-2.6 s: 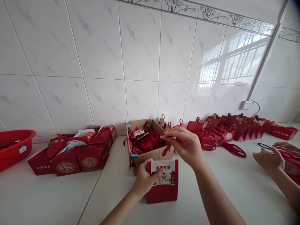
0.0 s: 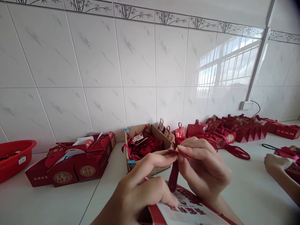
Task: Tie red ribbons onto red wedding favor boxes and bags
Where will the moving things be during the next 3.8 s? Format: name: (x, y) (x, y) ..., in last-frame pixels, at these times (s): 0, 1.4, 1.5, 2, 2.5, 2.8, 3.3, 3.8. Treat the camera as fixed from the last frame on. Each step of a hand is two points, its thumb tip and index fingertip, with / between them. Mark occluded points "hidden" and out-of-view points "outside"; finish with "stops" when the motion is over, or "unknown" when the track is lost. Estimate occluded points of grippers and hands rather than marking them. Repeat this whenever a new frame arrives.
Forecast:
red favor box with white illustrated flap: (187, 209) (172, 210) (171, 210) (170, 210) (174, 212) (173, 213) (154, 195) (143, 178)
red ribbon strap with gold stud: (174, 169) (162, 182) (162, 183) (167, 182) (169, 185) (168, 182) (168, 161) (182, 168)
left hand: (185, 216)/(181, 215) (163, 209)/(159, 212) (163, 206)/(159, 209) (162, 199)/(162, 214) (168, 205)/(167, 218) (169, 206)/(168, 215) (146, 191)/(141, 193) (147, 151)/(140, 152)
right hand: (179, 155)/(179, 152) (163, 192)/(158, 170) (165, 189)/(161, 176) (169, 183)/(171, 188) (172, 181)/(173, 191) (171, 179)/(172, 187) (178, 162)/(178, 165) (191, 169)/(193, 168)

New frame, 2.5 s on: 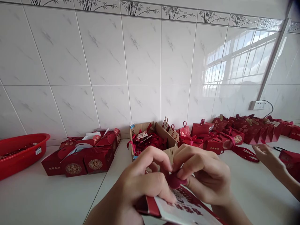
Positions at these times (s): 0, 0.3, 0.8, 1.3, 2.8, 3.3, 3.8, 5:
red favor box with white illustrated flap: (180, 206) (179, 207) (161, 189) (149, 173) (159, 172) (162, 171) (172, 162) (174, 161)
red ribbon strap with gold stud: (175, 180) (175, 177) (175, 157) (189, 164) (174, 176) (175, 166) (179, 176) (182, 179)
left hand: (174, 199)/(173, 211) (175, 200)/(174, 209) (153, 184)/(148, 186) (154, 147)/(146, 148) (168, 156)/(160, 153) (170, 159)/(163, 156) (175, 166)/(174, 164) (179, 171)/(179, 165)
right hand: (178, 177)/(179, 186) (177, 174)/(179, 182) (185, 158)/(185, 161) (198, 166)/(200, 165) (174, 179)/(176, 179) (174, 165)/(178, 165) (185, 169)/(185, 173) (187, 171)/(186, 178)

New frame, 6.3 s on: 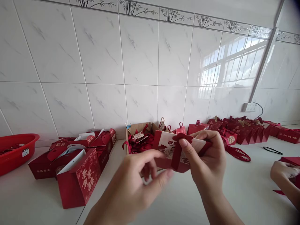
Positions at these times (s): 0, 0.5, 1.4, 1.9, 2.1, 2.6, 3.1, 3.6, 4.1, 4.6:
red favor box with white illustrated flap: (177, 152) (175, 154) (161, 165) (164, 164) (164, 164) (166, 163) (166, 162) (166, 162) (166, 164) (168, 160)
red ribbon strap with gold stud: (178, 152) (155, 150) (143, 198) (147, 186) (149, 187) (150, 187) (150, 186) (152, 186) (154, 197) (153, 195)
left hand: (168, 170)/(166, 166) (141, 156)/(137, 166) (137, 168)/(155, 166) (156, 173)/(165, 174) (157, 176)/(167, 178) (160, 177)/(167, 181) (159, 179)/(167, 180) (160, 179)/(168, 180) (159, 193)/(167, 190) (158, 183)/(165, 186)
right hand: (181, 140)/(196, 143) (180, 141)/(194, 143) (166, 187)/(176, 188) (169, 185)/(180, 185) (169, 184)/(181, 183) (171, 185)/(183, 183) (170, 185)/(183, 182) (170, 185)/(183, 181) (173, 186)/(185, 186) (173, 181)/(184, 192)

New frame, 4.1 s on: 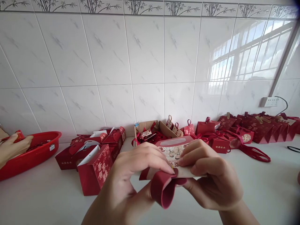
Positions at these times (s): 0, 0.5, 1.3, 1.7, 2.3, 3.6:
red favor box with white illustrated flap: (173, 157) (176, 154) (167, 148) (165, 149) (166, 151) (170, 164)
red ribbon strap with gold stud: (163, 187) (162, 186) (162, 185) (160, 182) (162, 171) (162, 146)
left hand: (167, 184)/(175, 182) (166, 176)/(173, 178) (159, 167)/(168, 176) (157, 166)/(166, 174) (159, 163)/(171, 160) (161, 155)/(161, 151)
right hand: (181, 179)/(193, 179) (181, 174)/(193, 185) (172, 168)/(169, 157) (175, 166)/(164, 161) (178, 161)/(166, 164) (168, 153)/(164, 153)

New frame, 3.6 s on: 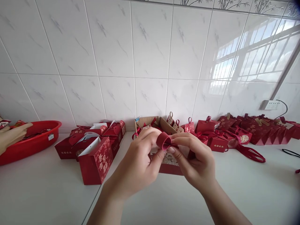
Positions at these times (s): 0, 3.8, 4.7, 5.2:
red favor box with white illustrated flap: (170, 159) (230, 147) stops
red ribbon strap with gold stud: (164, 141) (240, 133) stops
red floral favor bag with gold characters: (96, 160) (96, 160) (93, 163) (112, 160)

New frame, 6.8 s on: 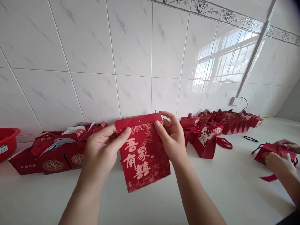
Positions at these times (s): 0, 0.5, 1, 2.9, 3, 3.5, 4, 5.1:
red floral favor bag with gold characters: (144, 152) (148, 154) (142, 154) hidden (128, 191) (120, 190) (121, 191) (155, 207)
left hand: (131, 129)/(126, 139) (135, 130)/(133, 126) (133, 130)/(133, 134) unknown
right hand: (157, 122)/(159, 114) (158, 122)/(155, 120) (155, 121)/(155, 131) (151, 136)/(149, 136) (150, 142)/(148, 141) (138, 138)/(138, 134) (134, 135)/(135, 131) (166, 157)/(162, 169)

